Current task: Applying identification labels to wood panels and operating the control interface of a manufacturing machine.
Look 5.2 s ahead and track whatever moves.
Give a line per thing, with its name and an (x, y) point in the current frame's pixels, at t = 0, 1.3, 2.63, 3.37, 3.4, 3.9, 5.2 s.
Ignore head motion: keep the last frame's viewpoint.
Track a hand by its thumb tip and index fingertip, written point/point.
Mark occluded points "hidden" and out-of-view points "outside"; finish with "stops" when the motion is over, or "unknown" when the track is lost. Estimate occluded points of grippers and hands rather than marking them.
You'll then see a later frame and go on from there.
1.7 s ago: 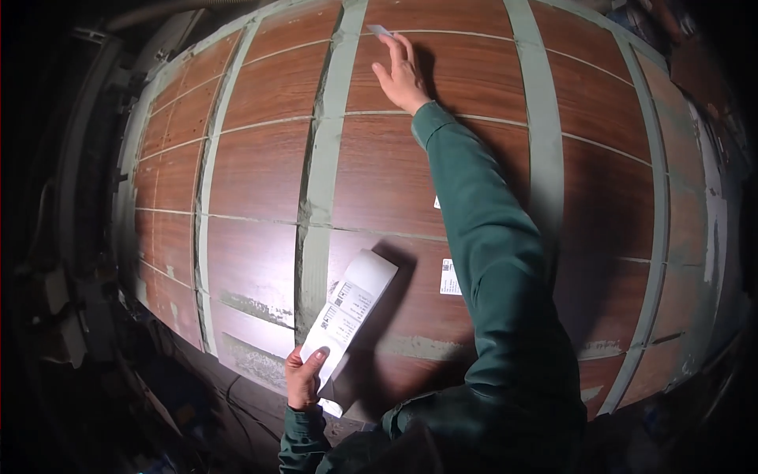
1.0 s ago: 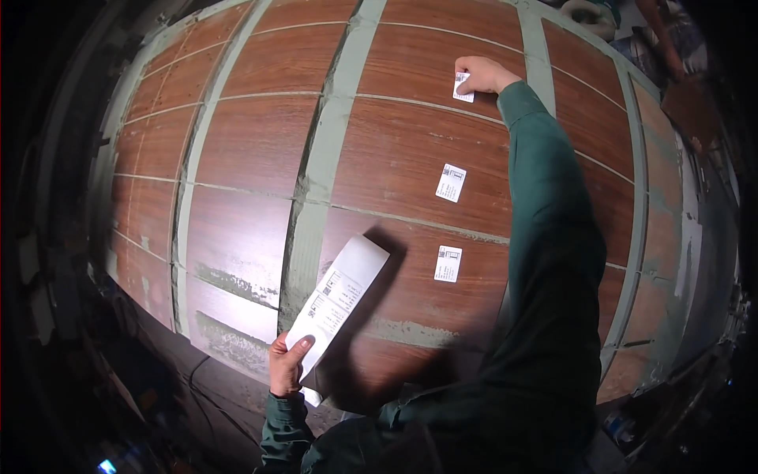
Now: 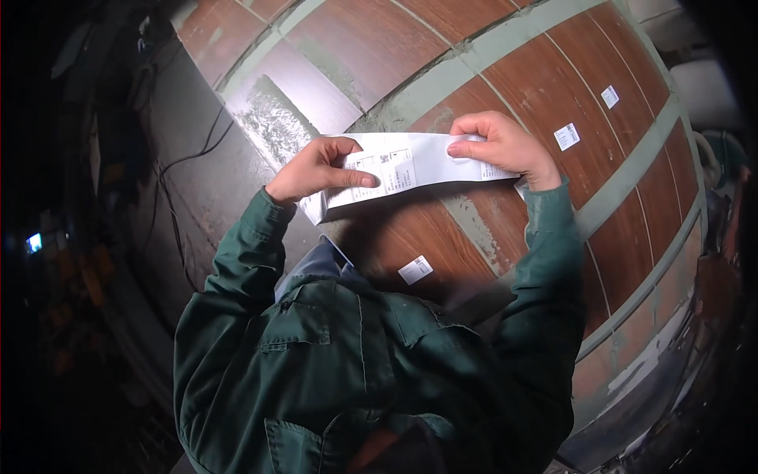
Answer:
long white label backing strip: (405, 164) (399, 162) (429, 68) (437, 64) (436, 63) (439, 61) (405, 151)
white printed label: (398, 169) (415, 149) hidden (645, 64) (643, 62) (639, 60) (636, 68)
left hand: (370, 183)/(372, 170) (392, 144)/(398, 140) (359, 63)/(354, 71) (360, 61)/(356, 65) (360, 60)/(357, 64) (362, 61)/(355, 67) (406, 135)/(398, 131)
right hand: (452, 150)/(455, 153) (416, 148)/(402, 130) (624, 15)/(641, 21) (636, 62)/(640, 63) (634, 63)/(640, 64) (646, 61)/(646, 56) (407, 99)/(404, 80)

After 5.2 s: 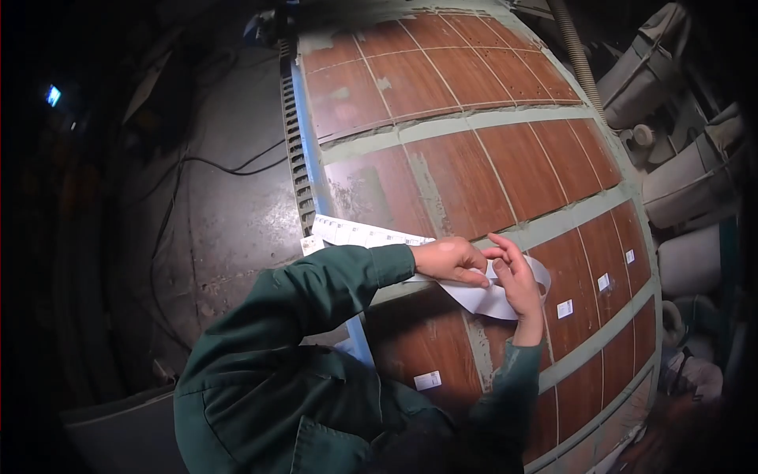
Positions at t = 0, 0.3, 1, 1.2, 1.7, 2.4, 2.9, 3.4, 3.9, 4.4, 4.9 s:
long white label backing strip: (474, 294) (332, 255) (191, 214) (197, 200) (230, 164) (230, 118) (217, 122) (239, 120) (261, 111) stops
white printed label: hidden (336, 264) (215, 225) (218, 203) (218, 162) (226, 114) (221, 118) (244, 115) (277, 99) (311, 85) (354, 133)
white printed label: hidden (312, 247) (197, 223) (199, 202) (208, 162) hidden hidden hidden hidden hidden hidden
left hand: (482, 284)/(472, 277) (292, 218)/(291, 214) (137, 197)/(139, 200) (153, 183)/(150, 176) (213, 168)/(217, 167) (222, 118)/(234, 120) (224, 119)/(229, 121) (249, 122)/(256, 121) (269, 107)/(271, 110) stops
right hand: (495, 261)/(490, 243) (392, 305)/(388, 284) (246, 232)/(252, 222) (235, 209)/(242, 201) (255, 160)/(261, 155) (236, 116)/(242, 115) (227, 121)/(230, 110) (249, 120)/(254, 110) (368, 103)/(383, 97) (312, 99)/(319, 93) (359, 133)/(387, 122)

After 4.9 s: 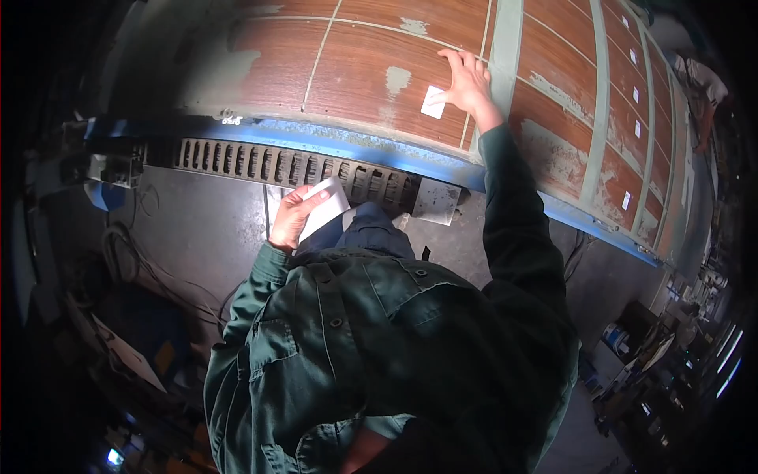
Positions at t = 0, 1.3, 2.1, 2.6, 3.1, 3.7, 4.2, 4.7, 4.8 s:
long white label backing strip: (324, 206) (305, 200) (258, 172) (234, 181) (235, 189) (236, 171) (253, 140) (237, 155) (238, 153)
white printed label: hidden (307, 162) (257, 84) (215, 74) (304, 75) (288, 74) stops
left hand: (325, 195)/(327, 192) (306, 185)/(307, 181) (256, 178)/(260, 170) (238, 181)/(240, 173) (235, 180)/(238, 172) (241, 168)/(243, 161) (222, 167)/(225, 159) (223, 172)/(225, 162) (219, 173)/(221, 163)
right hand: (432, 96)/(445, 60) (319, 172)/(315, 167) (274, 88)/(269, 78) (239, 111)/(227, 82) (298, 79)/(303, 64) (248, 151)/(247, 137) (292, 107)/(299, 107) (250, 140)/(255, 137) (258, 132)/(262, 131)

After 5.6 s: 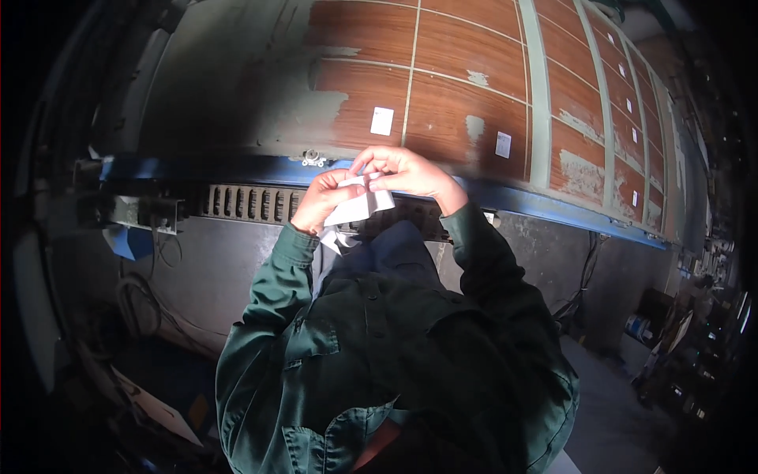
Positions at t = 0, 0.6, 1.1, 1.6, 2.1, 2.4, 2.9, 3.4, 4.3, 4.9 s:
long white label backing strip: (358, 204) (350, 174) (339, 195) (338, 196) (354, 169) (370, 149) (360, 167) (351, 157) (311, 180) (316, 181)
white printed label: (375, 193) (414, 29) (467, 10) (439, 53) stops
white printed label: hidden hidden hidden hidden hidden (373, 145) (374, 153) (368, 135) (382, 43) (394, 45)
left hand: (361, 190)/(367, 182) (350, 180)/(352, 172) (353, 204)/(353, 199) (354, 199)/(353, 194) (365, 160)/(363, 162) (359, 163)/(353, 156) (356, 159)/(359, 154) (351, 142)/(354, 140) (321, 189)/(319, 182) (329, 185)/(327, 180)
right hand: (371, 189)/(355, 172) (420, 53)/(422, 35) (451, 29)/(466, 16) (435, 60)/(436, 38) (385, 110)/(377, 83) (388, 125)/(389, 129) (376, 139)/(375, 139) (365, 123)/(360, 123) (378, 42)/(377, 39) (380, 59)/(392, 24)

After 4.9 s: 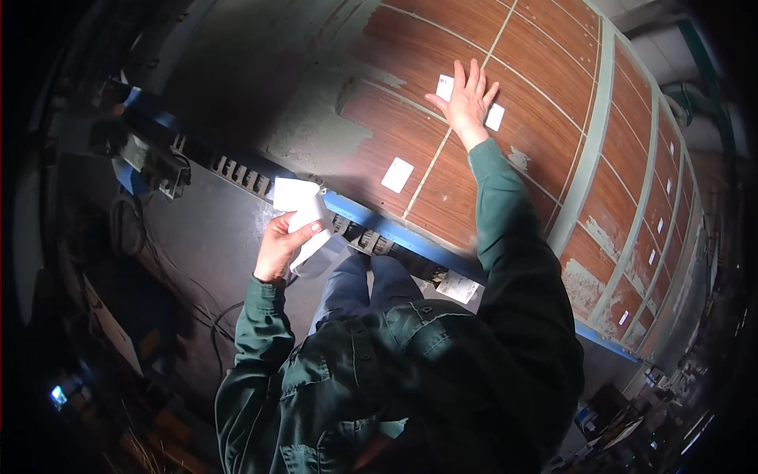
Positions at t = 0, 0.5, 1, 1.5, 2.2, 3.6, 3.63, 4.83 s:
long white label backing strip: (308, 219) (348, 226) (309, 263) (362, 247) (396, 100) (443, 144) (452, 147) (401, 114)
white printed label: hidden hidden (317, 270) (383, 259) (556, 33) (555, 70) stops
left hand: (318, 229)/(319, 220) (323, 241)/(324, 228) (308, 266)/(312, 253) (376, 239)/(385, 233) (445, 137)/(432, 140) (446, 138)/(439, 138) (450, 134)/(442, 137) (395, 102)/(399, 101)
right hand: (426, 95)/(453, 61) (391, 204)/(400, 205) (342, 251)/(335, 230) (387, 248)/(379, 224) (531, 53)/(549, 41) (491, 97)/(493, 79) (470, 111)/(459, 92) (416, 99)/(395, 85)

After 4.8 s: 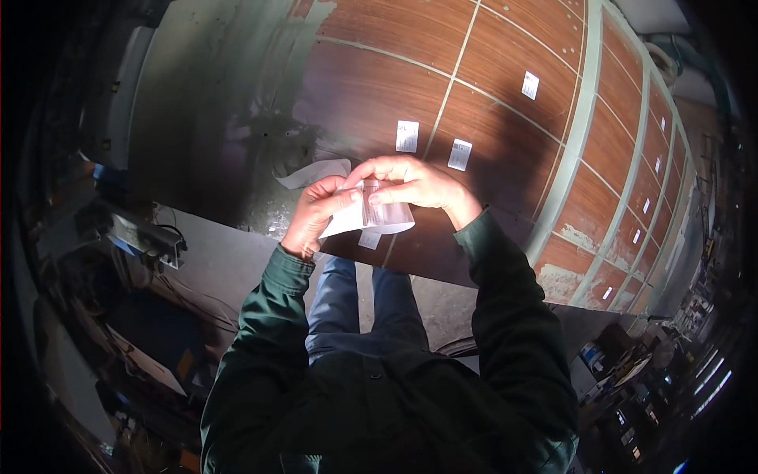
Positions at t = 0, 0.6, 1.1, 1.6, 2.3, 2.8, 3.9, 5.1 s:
long white label backing strip: (361, 213) (365, 193) (376, 213) (366, 210) (369, 191) (407, 177) (374, 175) outside
white printed label: (378, 204) outside (438, 38) (431, 37) stops
left hand: (354, 194)/(358, 187) (333, 224)/(335, 216) (345, 236)/(347, 228) (339, 235)/(341, 225) (321, 212)/(319, 203) (341, 195)/(337, 178) (385, 182)/(382, 166) (142, 297)/(140, 289)
right hand: (373, 203)/(350, 185) (411, 8)/outside (429, 35)/(428, 27) (414, 52)/(445, 21) (453, 156)/(456, 164) (515, 155)/(515, 162) (413, 167)/(395, 136) outside

